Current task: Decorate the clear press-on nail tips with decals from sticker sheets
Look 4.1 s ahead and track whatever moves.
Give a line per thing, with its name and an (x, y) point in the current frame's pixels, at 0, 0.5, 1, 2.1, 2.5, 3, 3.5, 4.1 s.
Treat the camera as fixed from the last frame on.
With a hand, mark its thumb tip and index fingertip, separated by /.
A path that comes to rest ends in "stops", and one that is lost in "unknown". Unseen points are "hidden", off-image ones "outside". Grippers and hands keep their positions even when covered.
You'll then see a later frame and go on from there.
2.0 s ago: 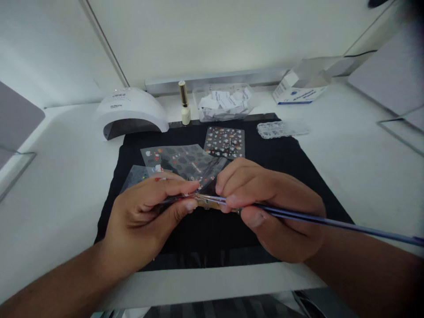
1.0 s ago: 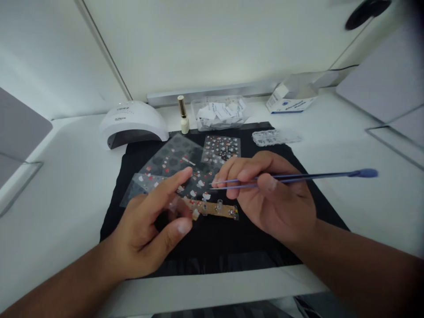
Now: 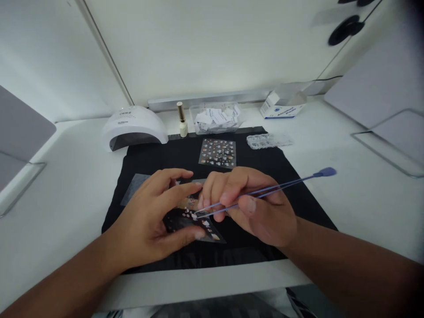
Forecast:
purple tweezers: (268, 191) (261, 192) (261, 197) (262, 214) (253, 213) (250, 213) (250, 213) (254, 211)
clear sticker sheet with white and red decals: (192, 215) (184, 215) (187, 206) (187, 213) (189, 219) (190, 218) (189, 218) (189, 223)
left hand: (201, 231)/(203, 188) (202, 222)/(204, 197) (193, 218)/(190, 194) (185, 215)/(185, 205) (184, 221)/(185, 214) (183, 218)/(182, 216) (184, 218)/(183, 215) (185, 222)/(187, 213)
right hand: (242, 203)/(228, 210) (246, 204)/(228, 211) (243, 211)/(225, 215) (220, 231)/(206, 217) (222, 232)/(204, 222) (223, 230)/(207, 223) (222, 228)/(207, 224) (223, 225)/(207, 224)

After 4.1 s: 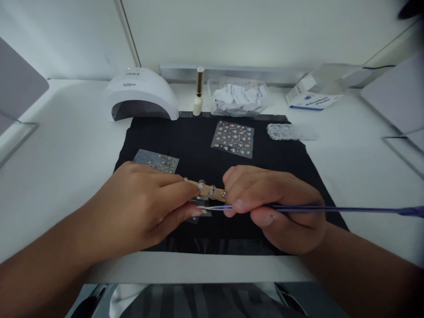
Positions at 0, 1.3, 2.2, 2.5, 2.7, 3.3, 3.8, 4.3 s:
purple tweezers: (308, 208) (365, 179) (311, 168) (304, 169) (311, 167) (312, 165) (323, 164) (301, 168)
clear sticker sheet with white and red decals: (200, 208) (165, 167) (150, 159) stops
left hand: (198, 208)/(199, 198) (179, 176)/(189, 164) (195, 201)/(203, 177) (198, 200)/(209, 171) (198, 197)/(209, 168) (231, 179)/(238, 157) (207, 179)/(221, 159) (226, 192)/(229, 173)
right hand: (254, 218)/(235, 215) (289, 164)/(269, 167) (263, 165)/(258, 168) (259, 167)/(257, 168) (266, 164)/(267, 167) (287, 160)/(281, 171) (303, 152)/(276, 156) (272, 164)/(273, 166)

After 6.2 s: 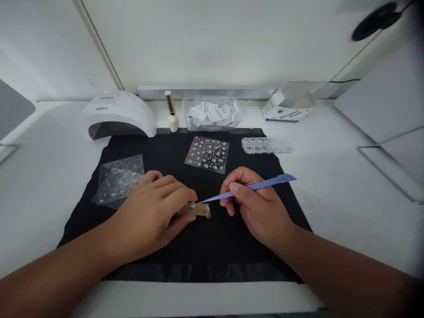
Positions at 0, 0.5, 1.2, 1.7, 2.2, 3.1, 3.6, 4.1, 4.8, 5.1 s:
purple tweezers: (248, 188) (247, 188) (255, 180) (253, 182) (251, 181) (253, 173) (270, 158) (267, 161) (264, 164) (264, 164)
wooden stand with clear nail tips: (187, 209) (199, 210) stops
left hand: (192, 211)/(194, 204) (193, 211)/(193, 213) (194, 211)/(198, 212) (193, 211)/(190, 214) (194, 210)/(192, 213) (191, 212)/(197, 214) (192, 212)/(192, 212) (192, 211)/(191, 213) (191, 211)/(192, 208) (193, 213)/(193, 213)
right hand: (227, 184)/(227, 188) (226, 184)/(226, 188) (239, 174)/(237, 176) (239, 173)/(237, 177) (238, 173)/(236, 176) (242, 164)/(241, 167) (259, 146)/(254, 153) (254, 150)/(248, 156) (248, 157)/(242, 156) (246, 156)/(242, 156)

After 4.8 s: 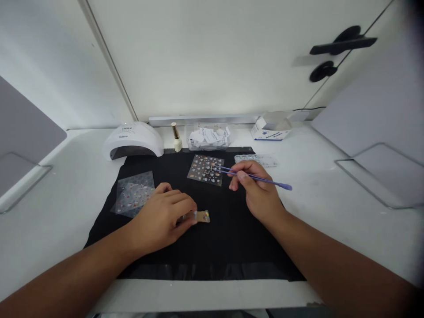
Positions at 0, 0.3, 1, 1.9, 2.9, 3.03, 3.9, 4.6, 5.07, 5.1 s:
purple tweezers: (254, 178) (254, 178) (257, 177) (267, 163) (235, 174) (234, 175) (232, 182) stops
wooden stand with clear nail tips: (197, 216) (199, 216) (196, 217) (182, 216) stops
left hand: (195, 217)/(195, 214) (196, 218)/(196, 218) (194, 226)/(196, 219) (178, 212)/(182, 199) (138, 185)/(143, 178) (138, 184)/(142, 178) (135, 181)/(139, 174) (133, 181)/(138, 176) (134, 180)/(137, 179) (134, 180)/(137, 180)
right hand: (237, 171)/(233, 171) (236, 171)/(233, 171) (238, 169)/(234, 169) (255, 156)/(250, 152) (236, 175)/(223, 170) (236, 177)/(222, 174) (271, 152)/(277, 146) (257, 165)/(255, 160) (257, 165)/(258, 163) (257, 165)/(258, 164)

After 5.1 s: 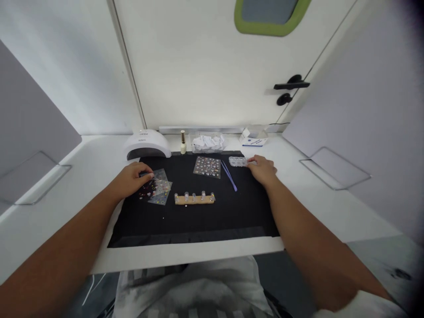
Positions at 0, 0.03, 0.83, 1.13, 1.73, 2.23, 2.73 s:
clear sticker sheet with white and red decals: (154, 190) (155, 190) (162, 194) stops
clear plastic compartment case: (240, 162) (241, 161) (246, 153) (247, 150) (248, 152) (251, 152) (252, 153)
left hand: (152, 173)/(152, 174) (153, 173)/(152, 175) (184, 161)/(182, 154) (188, 160)/(186, 149) (186, 161)/(184, 155) (186, 161)/(184, 154) (184, 164)/(185, 160)
right hand: (246, 164)/(247, 163) (246, 164)/(247, 163) (244, 155)/(240, 155) stops

